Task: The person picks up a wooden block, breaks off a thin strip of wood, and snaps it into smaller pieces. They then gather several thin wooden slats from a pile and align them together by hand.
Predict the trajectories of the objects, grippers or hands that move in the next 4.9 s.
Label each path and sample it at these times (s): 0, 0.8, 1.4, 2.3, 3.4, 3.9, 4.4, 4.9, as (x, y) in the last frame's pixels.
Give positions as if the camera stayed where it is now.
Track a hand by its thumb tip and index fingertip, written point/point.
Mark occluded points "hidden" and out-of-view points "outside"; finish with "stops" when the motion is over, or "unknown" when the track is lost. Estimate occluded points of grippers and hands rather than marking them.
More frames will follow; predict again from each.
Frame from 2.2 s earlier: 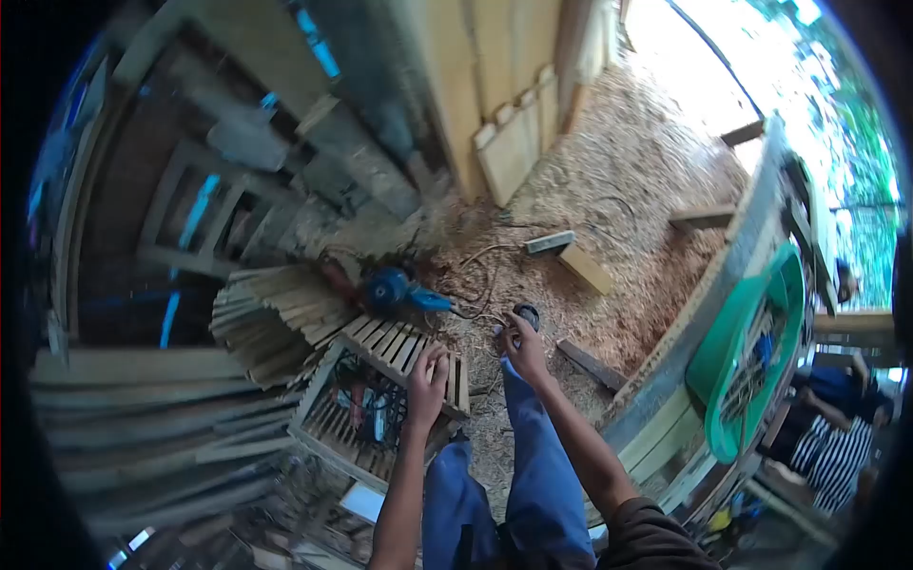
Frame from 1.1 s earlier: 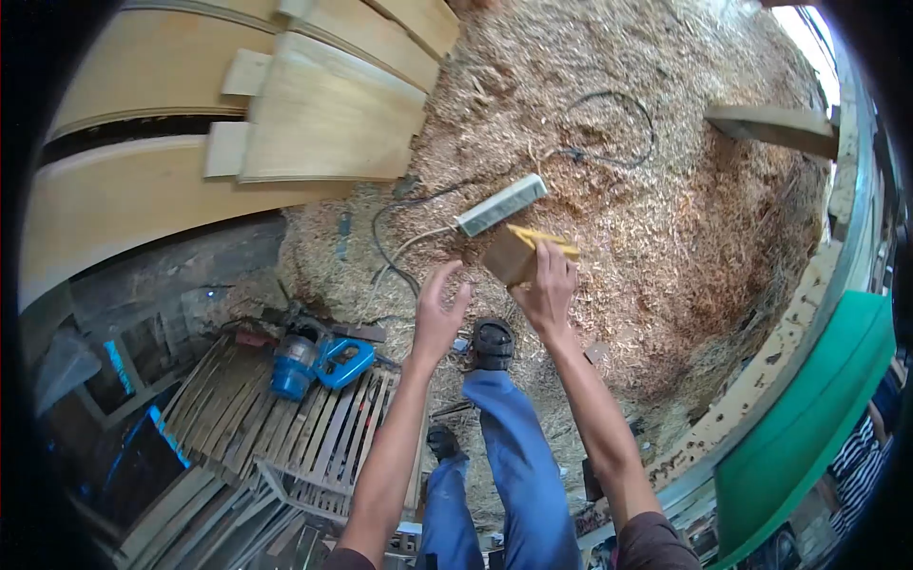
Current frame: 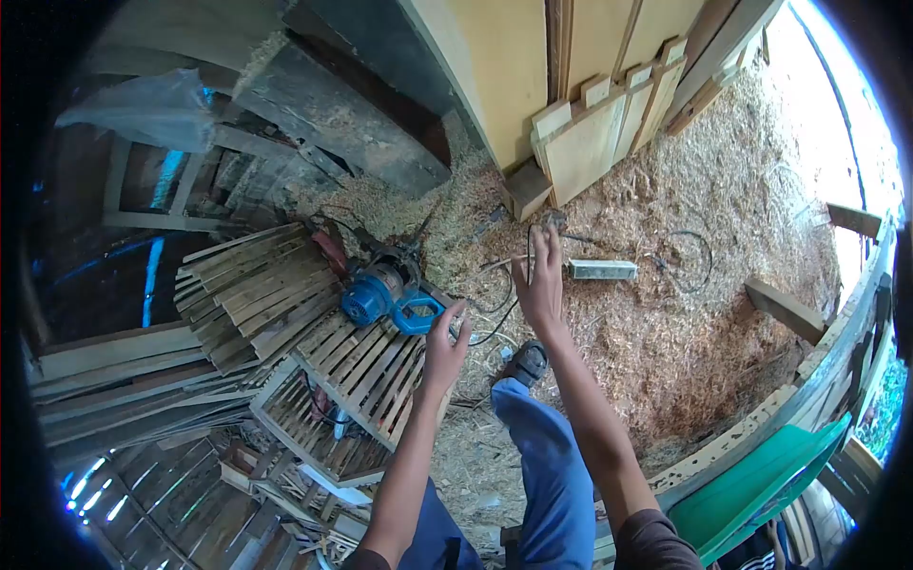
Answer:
left hand: (467, 320)/(462, 304) (433, 311)/(430, 299) (264, 552)/(208, 502) outside outside outside (421, 554)/(419, 542) (446, 451)/(446, 438)
right hand: (515, 261)/(537, 227) (459, 265)/(458, 258) outside outside outside outside (452, 559)/(455, 549) (472, 433)/(477, 421)

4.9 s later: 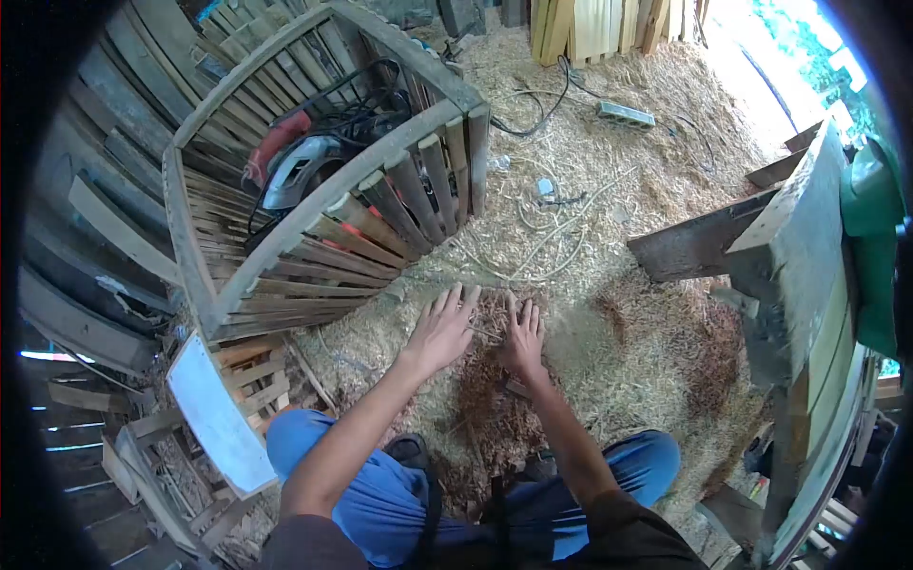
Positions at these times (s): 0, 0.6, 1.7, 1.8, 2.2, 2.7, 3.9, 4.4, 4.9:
flat pale wooden slat: hidden hidden hidden hidden (544, 341) (563, 360) hidden hidden hidden
thin wood splinter: hidden hidden (514, 304) (512, 309) (502, 329) (515, 327) hidden hidden hidden
left hand: (467, 330)/(472, 285) (447, 308)/(449, 266) (445, 304)/(445, 268) (449, 303)/(447, 267) (500, 353)/(506, 309) (503, 333)/(520, 291) unknown
right hand: (500, 342)/(514, 296) (489, 331)/(483, 319) (486, 351)/(472, 337) (491, 356)/(477, 343) (529, 346)/(526, 321) (550, 367)/(558, 335) unknown

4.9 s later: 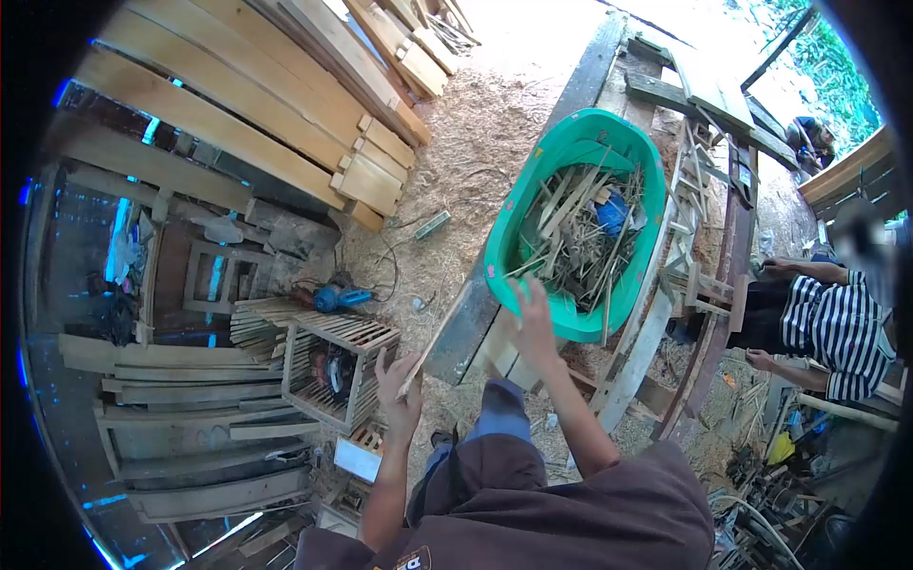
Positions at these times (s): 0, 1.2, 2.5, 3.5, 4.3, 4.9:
flat pale wooden slat: (434, 339) (433, 458) (422, 411) (421, 410) (450, 406) (461, 412)
long thin wooden stick: hidden hidden hidden (460, 400) (485, 417) (489, 414)
left hand: (418, 369)/(420, 356) (420, 477)/(419, 470) (421, 417)/(418, 410) (421, 415)/(418, 408) (447, 411)/(446, 404) (457, 418)/(457, 411)
right hand: (502, 319)/(514, 279) (479, 485)/(476, 473) (461, 420)/(459, 415) (459, 405)/(459, 393) (492, 418)/(488, 412) (501, 413)/(497, 408)

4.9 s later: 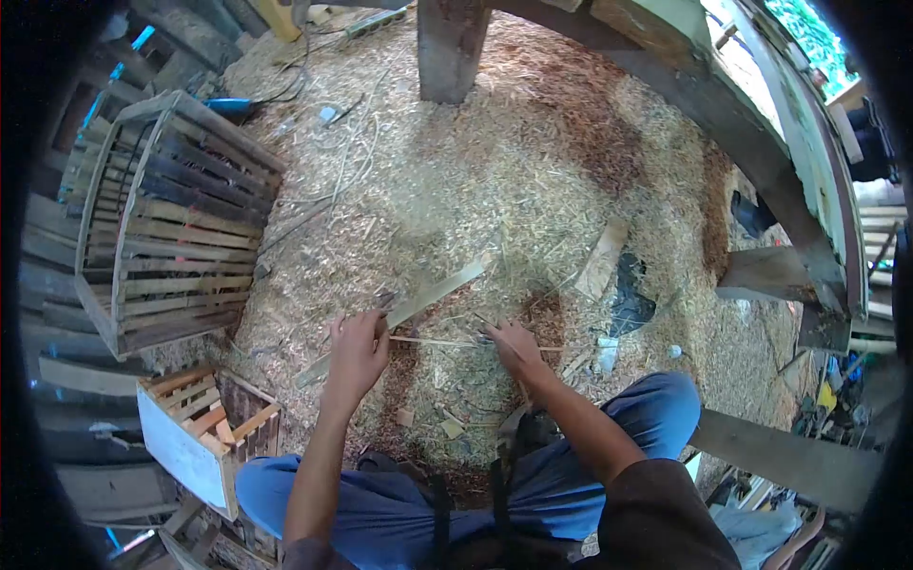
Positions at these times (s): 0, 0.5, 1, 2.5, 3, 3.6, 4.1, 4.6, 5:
flat pale wooden slat: (397, 315) (446, 285) (472, 286) (377, 292) (363, 260) (290, 267) (394, 279) (382, 272) (360, 264)
long thin wooden stick: (471, 345) (542, 290) (575, 273) (496, 353) (493, 342) (478, 329) (495, 319) (500, 334) (480, 335)
flat tan wood offcut: (602, 258) (602, 258) (608, 246) (438, 295) (400, 312) (354, 305) (416, 332) (414, 336) (414, 320)
left hand: (386, 334)/(386, 314) (428, 311)/(423, 288) (459, 311)/(454, 290) (369, 317)/(362, 302) (352, 305)/(343, 298) (305, 318)/(296, 300) (379, 331)/(372, 308) (379, 320)/(374, 305) (344, 313)/(341, 296)
right hand: (500, 340)/(489, 330) (550, 303)/(556, 282) (576, 284)/(598, 269) (482, 359)/(474, 323) (463, 347)/(445, 328) (503, 326)/(494, 300) (454, 335)/(443, 309) (443, 373)/(430, 313) (454, 360)/(453, 307)

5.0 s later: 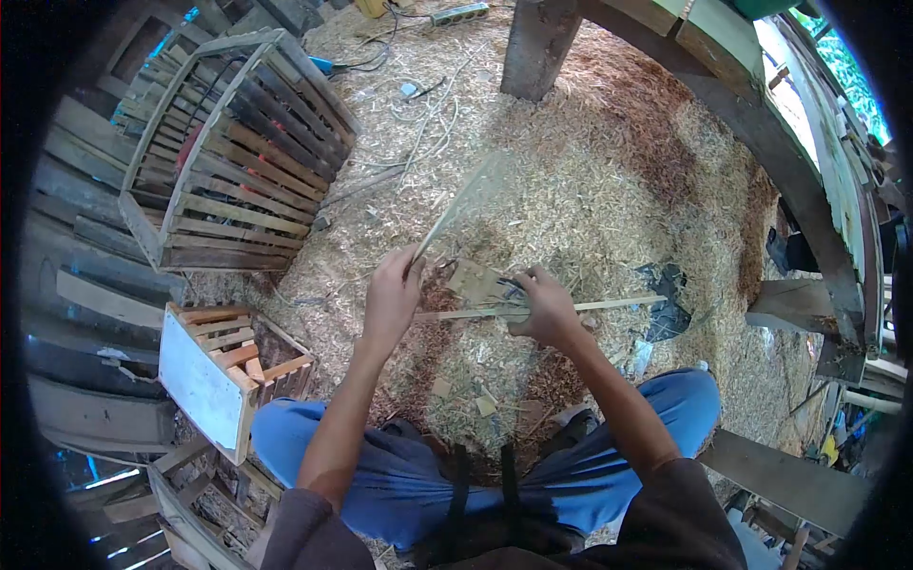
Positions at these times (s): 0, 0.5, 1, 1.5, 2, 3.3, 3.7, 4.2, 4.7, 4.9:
flat pale wooden slat: (444, 218) (362, 245) (360, 260) (370, 252) (442, 216) hidden hidden hidden hidden hidden
long thin wooden stick: (539, 308) (468, 365) (453, 366) (470, 345) (547, 332) hidden hidden hidden hidden hidden
flat tan wood offcut: (478, 285) (438, 348) (437, 346) (432, 308) (510, 277) hidden hidden hidden hidden hidden
left hand: (420, 261)/(419, 245) (342, 298)/(343, 285) (345, 304)/(342, 287) (359, 287)/(357, 272) (407, 271)/(405, 251) unknown
right hand: (510, 329)/(517, 278) (477, 372)/(468, 334) (474, 366)/(469, 326) (473, 342)/(477, 292) (530, 332)/(552, 277) unknown

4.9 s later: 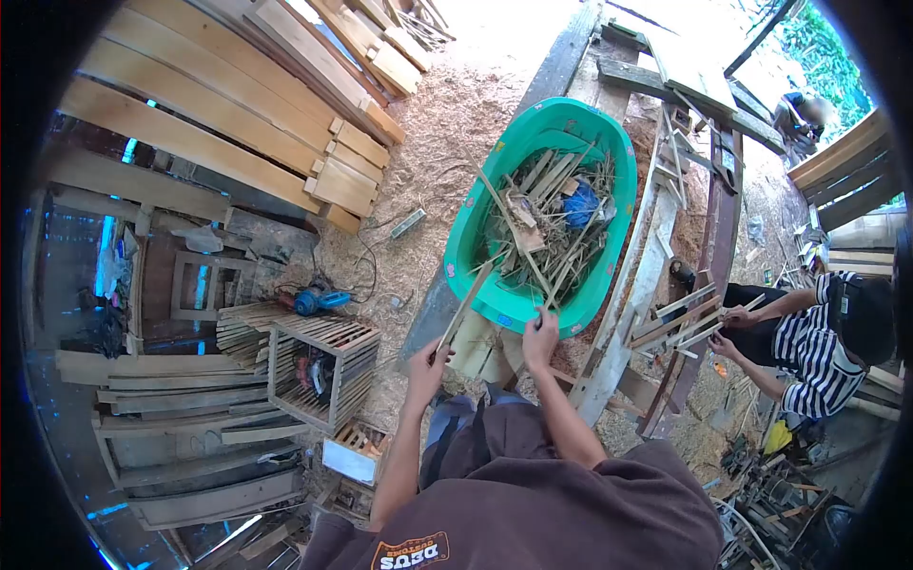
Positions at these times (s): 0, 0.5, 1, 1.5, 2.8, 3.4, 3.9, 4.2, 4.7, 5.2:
flat pale wooden slat: (462, 309) (427, 361) (535, 276) (500, 260) (295, 253) (242, 190) (319, 70) (386, 0) outside outside
left hand: (445, 346)/(448, 340) (454, 352)/(455, 341) (445, 345)/(440, 324) (442, 363)/(437, 344) (266, 263)/(271, 252) (230, 200)/(228, 189) (310, 76)/(311, 74) outside outside outside
right hand: (530, 318)/(536, 309) (500, 339)/(502, 311) (536, 298)/(534, 299) (503, 297)/(504, 297) (290, 270)/(289, 255) (254, 204)/(253, 195) (329, 71)/(325, 67) outside outside outside

